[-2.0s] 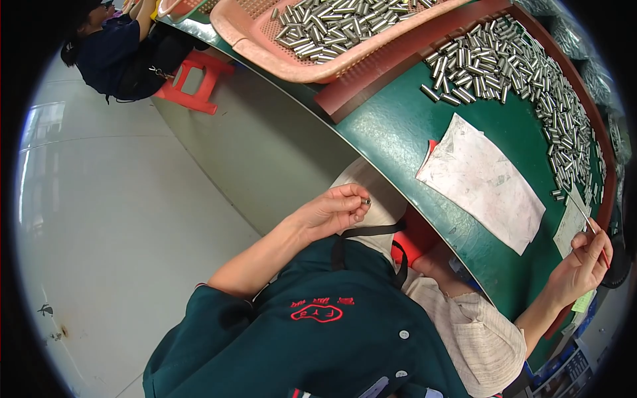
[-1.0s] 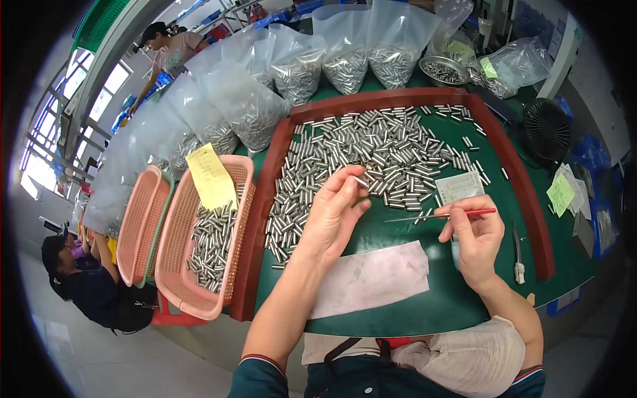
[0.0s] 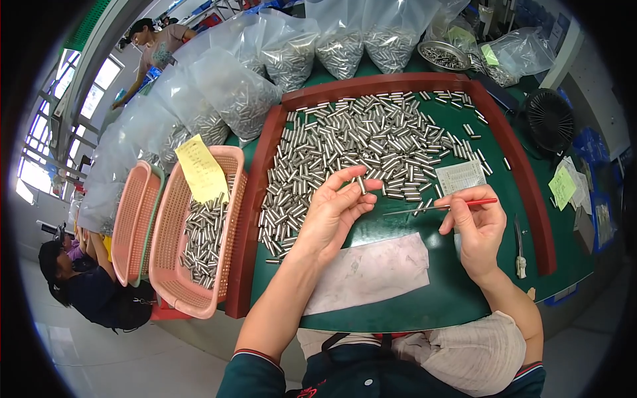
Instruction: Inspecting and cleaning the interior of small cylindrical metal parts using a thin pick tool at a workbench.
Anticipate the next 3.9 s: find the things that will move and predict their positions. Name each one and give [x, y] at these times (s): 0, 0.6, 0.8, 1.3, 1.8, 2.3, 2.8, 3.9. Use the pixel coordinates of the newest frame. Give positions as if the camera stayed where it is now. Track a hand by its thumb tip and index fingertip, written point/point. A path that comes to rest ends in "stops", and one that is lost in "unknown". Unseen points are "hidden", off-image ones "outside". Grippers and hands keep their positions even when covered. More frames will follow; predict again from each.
thin red-handled metal pick: hidden [446, 211] [438, 211] [439, 213] [447, 213] [439, 234] [440, 232] [448, 235]
left hand: [357, 185]/[361, 170] [268, 157]/[267, 141] [195, 177]/[171, 160] [346, 177]/[345, 167] [349, 178]/[346, 170] [379, 202]/[382, 202] [381, 204]/[382, 204] [385, 217]/[393, 211]

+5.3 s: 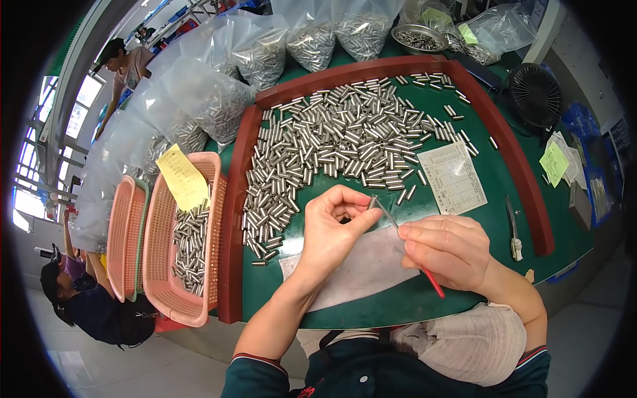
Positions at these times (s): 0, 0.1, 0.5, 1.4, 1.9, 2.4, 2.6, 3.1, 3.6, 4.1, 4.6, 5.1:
thin red-handled metal pick: [409, 246] [409, 251] [421, 238] [416, 234] [419, 235] [421, 228] [420, 227] [422, 229] [450, 179] [451, 191] [425, 223] [394, 246]
small steel cylinder: [372, 202] [370, 200] [367, 200] [363, 199] [355, 192] [364, 194] [364, 194] [364, 199] [366, 200] [368, 199] [367, 201] [361, 197]
left hand: [375, 211]/[366, 204] [374, 210]/[365, 203] [370, 208]/[364, 199] [367, 205]/[359, 200] [356, 200]/[351, 193] [362, 202]/[358, 194] [362, 203]/[359, 197] [362, 206]/[358, 200] [364, 209]/[360, 202] [367, 209]/[363, 204] [367, 209]/[362, 203] [358, 202]/[352, 198]
right hand: [402, 257]/[409, 243] [401, 265]/[410, 250] [411, 247]/[418, 237] [414, 243]/[410, 233] [420, 245]/[419, 241] [419, 232]/[424, 230] [420, 230]/[421, 228] [422, 231]/[425, 231] [459, 175]/[454, 167] [445, 194]/[446, 189] [417, 223]/[425, 222] [398, 268]/[393, 255]

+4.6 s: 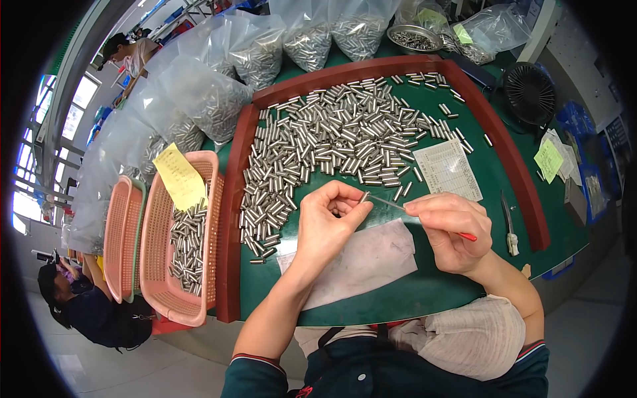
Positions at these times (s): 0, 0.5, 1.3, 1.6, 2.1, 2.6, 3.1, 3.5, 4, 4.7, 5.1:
thin red-handled metal pick: [423, 217] [392, 240] [405, 225] [408, 229] [419, 232] [421, 229] [418, 221] [424, 228] [421, 224] [418, 213] [409, 229]
small steel cylinder: [364, 197] [359, 193] [358, 187] [367, 193] [359, 185] [367, 189] [366, 191] [326, 187] [323, 265] [320, 345] [321, 326]
left hand: [365, 206]/[360, 200] [355, 199]/[350, 194] [354, 191]/[361, 190] [362, 198]/[367, 194] [354, 192]/[356, 188] [363, 196]/[366, 186] [361, 197]/[363, 192] [320, 197]/[316, 188] [329, 259]/[324, 255] [309, 347]/[315, 341] [314, 330]/[316, 324]
right hand: [415, 217]/[423, 215] [397, 262]/[392, 249] [405, 240]/[404, 231] [405, 235]/[404, 231] [407, 254]/[419, 240] [407, 241]/[421, 230] [413, 229]/[420, 223] [423, 237]/[436, 226] [413, 229]/[423, 221] [429, 214]/[428, 204] [421, 224]/[414, 214]

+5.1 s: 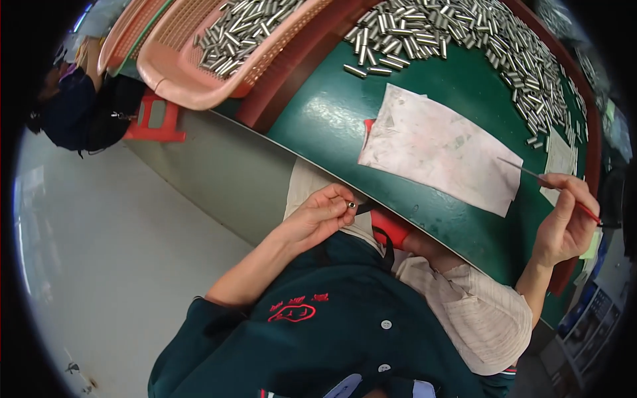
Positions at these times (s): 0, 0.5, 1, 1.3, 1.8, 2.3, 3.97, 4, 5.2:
thin red-handled metal pick: [552, 186] [546, 182] [582, 207] [577, 207] [573, 204] [567, 197] [557, 213] [560, 211] [571, 209]
small steel cylinder: [350, 205] [350, 207] [560, 116] [528, 114] [522, 115] [519, 118] [513, 89] stops
left hand: [339, 205]/[345, 199] [340, 212]/[347, 208] [553, 104]/[554, 113] [526, 105]/[524, 112] [518, 103]/[519, 108] [513, 112]/[515, 109] [506, 86]/[504, 80] [508, 87]/[506, 82] [509, 78]/[510, 78]
right hand: [565, 193]/[569, 181] [554, 184]/[558, 174] [578, 217]/[590, 217] [562, 211]/[583, 218] [557, 201]/[579, 212] [553, 193]/[574, 202] [534, 226]/[558, 221] [537, 222]/[561, 219] [551, 213]/[571, 213]

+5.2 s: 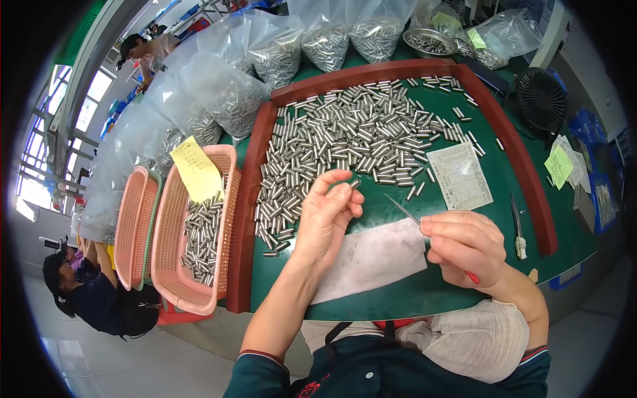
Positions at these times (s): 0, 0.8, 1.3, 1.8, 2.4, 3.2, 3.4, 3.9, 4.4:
thin red-handled metal pick: [432, 236] [436, 225] [429, 226] [432, 203] [432, 205] [457, 201] [463, 197] [452, 198] [414, 232]
small steel cylinder: [355, 184] [355, 192] [364, 201] [368, 206] [366, 207] [354, 204] [350, 203] [340, 201] [290, 333]
left hand: [341, 185]/[347, 179] [347, 188]/[355, 189] [355, 195]/[367, 201] [361, 194]/[371, 209] [360, 195]/[369, 213] [384, 235]/[383, 228] [391, 240]/[384, 236] [327, 205]/[331, 197] [277, 334]/[287, 331]
right hand: [416, 256]/[427, 244] [424, 237]/[435, 225] [419, 242]/[430, 227] [437, 205]/[439, 197] [437, 206]/[440, 199] [443, 196]/[450, 189] [449, 192]/[454, 186] [452, 195]/[452, 191] [414, 231]/[406, 227]

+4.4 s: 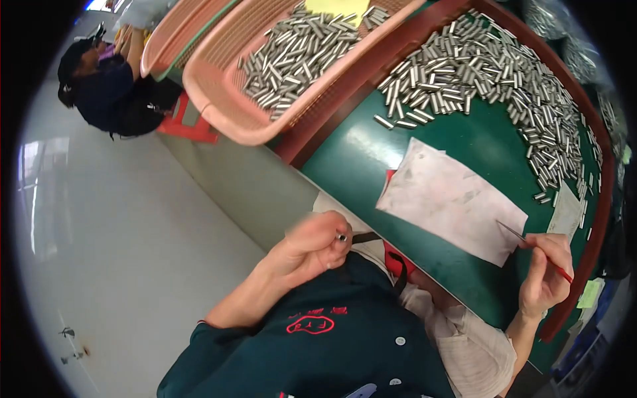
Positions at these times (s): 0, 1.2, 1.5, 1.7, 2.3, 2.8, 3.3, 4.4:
small steel cylinder: [341, 238] [347, 228] [346, 231] [346, 231] [341, 229] [340, 224] [430, 225] [492, 149]
left hand: [326, 230]/[337, 232] [337, 231]/[339, 225] [337, 234]/[339, 228] [336, 235]/[338, 229] [330, 233]/[336, 225] [329, 229]/[333, 223] [404, 226]/[417, 211] [481, 147]/[482, 137]

